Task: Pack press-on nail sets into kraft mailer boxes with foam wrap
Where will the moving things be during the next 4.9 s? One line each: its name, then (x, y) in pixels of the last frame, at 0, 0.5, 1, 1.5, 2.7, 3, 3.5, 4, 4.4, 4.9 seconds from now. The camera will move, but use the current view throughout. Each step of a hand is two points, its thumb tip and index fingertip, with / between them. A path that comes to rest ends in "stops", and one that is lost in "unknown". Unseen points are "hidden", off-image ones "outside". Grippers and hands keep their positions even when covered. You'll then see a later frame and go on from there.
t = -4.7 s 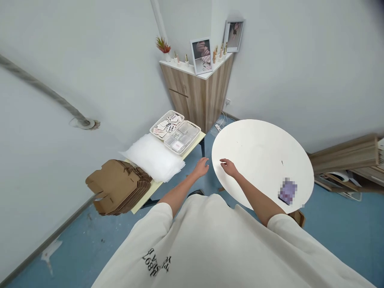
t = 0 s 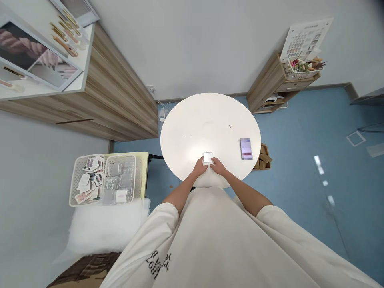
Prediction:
right hand: (211, 165)/(211, 158) (213, 164)/(212, 158) (214, 155)/(212, 154) (213, 154)/(211, 155) (214, 157)/(216, 151) (214, 163)/(213, 160) (213, 162)/(211, 158) (203, 158)/(200, 155) (170, 163)/(166, 162) (118, 178)/(115, 177)

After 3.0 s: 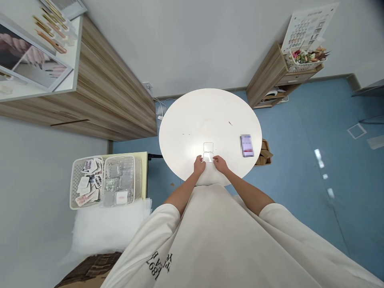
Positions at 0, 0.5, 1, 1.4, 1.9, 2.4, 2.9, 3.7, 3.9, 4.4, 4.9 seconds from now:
card of dark press-on nails: (96, 182) (96, 182) (96, 182) (96, 182) (96, 182) (96, 182) (91, 183) (141, 160) (167, 158) (201, 158) (204, 154)
left hand: (205, 163)/(202, 156) (205, 161)/(203, 155) (189, 162)/(187, 155) (161, 169)/(160, 162) (100, 187)/(99, 181) (94, 189)/(90, 187) (90, 191)/(86, 189) (141, 168)/(136, 159) (165, 163)/(163, 156) (196, 161)/(197, 161) (199, 157)/(201, 154)
right hand: (215, 161)/(213, 158) (213, 160)/(212, 156) (203, 156)/(200, 153) (170, 163)/(166, 162) (117, 180)/(114, 179) (103, 186)/(100, 185) (103, 185)/(100, 185) (143, 164)/(144, 159) (169, 160)/(169, 156) (207, 160)/(206, 156) (212, 156)/(209, 154)

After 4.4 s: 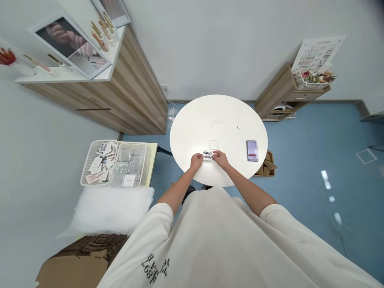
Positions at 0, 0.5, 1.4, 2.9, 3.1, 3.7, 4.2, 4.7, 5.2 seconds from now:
card of dark press-on nails: (208, 155) (211, 152) (212, 154) (214, 153) (214, 153) (214, 153) (214, 153) (214, 149) (213, 150)
left hand: (203, 157)/(204, 157) (207, 153)/(208, 151) (210, 150)/(212, 151) (211, 160)/(210, 154) (211, 160)/(210, 155) (209, 149)/(209, 143) (211, 146)/(210, 140) (210, 151)/(210, 145) (207, 160)/(211, 152)
right hand: (213, 157)/(213, 153) (219, 154)/(216, 152) (217, 151)/(213, 150) (220, 156)/(218, 156) (220, 156)/(217, 155) (221, 147)/(220, 144) (220, 143)/(221, 141) (220, 147)/(220, 144) (218, 158)/(217, 153)

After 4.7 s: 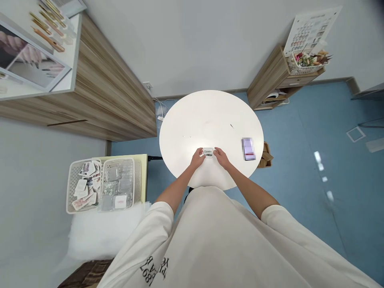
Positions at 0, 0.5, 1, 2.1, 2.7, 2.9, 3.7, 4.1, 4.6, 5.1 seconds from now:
small clear plastic case: (208, 152) (207, 154) (208, 153) (191, 155) stops
card of dark press-on nails: (208, 153) (208, 154) (208, 153) (191, 155) stops
left hand: (204, 157)/(203, 149) (202, 166)/(206, 157) (203, 171)/(208, 162) (188, 173)/(192, 163) (184, 176)/(187, 165) (188, 180)/(190, 169) (181, 231)/(179, 220) (148, 262)/(148, 250) (128, 255)/(129, 245) (128, 252)/(131, 243)
right hand: (214, 152)/(214, 147) (213, 163)/(212, 156) (214, 167)/(211, 158) (197, 170)/(194, 160) (199, 172)/(199, 162) (204, 176)/(203, 167) (192, 217)/(187, 207) (164, 244)/(160, 233) (149, 256)/(147, 244) (149, 250)/(147, 240)

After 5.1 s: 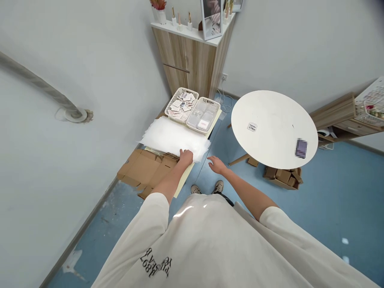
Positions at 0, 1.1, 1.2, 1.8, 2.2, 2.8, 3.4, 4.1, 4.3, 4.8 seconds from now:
white foam wrap sheet: (177, 139) (177, 139) (177, 139) (176, 139) (176, 139) (176, 138) (177, 139) (239, 140) (256, 145) (263, 150)
left hand: (190, 158)/(191, 156) (193, 161)/(196, 151) (193, 161)/(196, 151) (193, 162)/(196, 152) (192, 162)/(196, 153) (192, 162)/(196, 155) (197, 157)/(198, 154) (249, 149)/(243, 144) (260, 147)/(254, 145) (259, 156)/(257, 149)
right hand: (210, 163)/(207, 159) (200, 151)/(198, 147) (201, 151)/(199, 147) (202, 147)/(200, 144) (200, 147)/(199, 143) (197, 148)/(196, 145) (210, 140)/(206, 138) (266, 141)/(262, 135) (280, 143)/(275, 139) (280, 151)/(275, 147)

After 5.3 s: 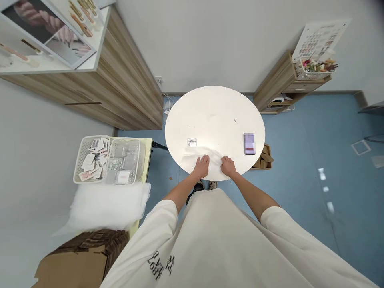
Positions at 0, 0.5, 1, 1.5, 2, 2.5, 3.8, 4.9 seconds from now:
small clear plastic case: (192, 142) (192, 142) (192, 142) (192, 142) (192, 142) (197, 142) (215, 147) (216, 143)
card of dark press-on nails: (192, 142) (192, 142) (192, 142) (192, 142) (192, 142) (197, 142) (215, 147) (216, 142)
white foam wrap sheet: (205, 159) (212, 146) (208, 131) (214, 136) (214, 136) (214, 136) (214, 136) (214, 133)
left hand: (207, 168)/(211, 157) (215, 153)/(226, 145) (208, 153)/(211, 149) (211, 158)/(214, 150) (191, 147)/(195, 140) (196, 147)/(198, 140) (210, 144)/(209, 140) (211, 151)/(216, 146)
right hand: (223, 165)/(220, 160) (224, 160)/(223, 152) (221, 152)/(218, 148) (222, 156)/(219, 152) (223, 157)/(219, 153) (225, 161)/(221, 156) (224, 152)/(222, 153) (224, 145)/(222, 142)

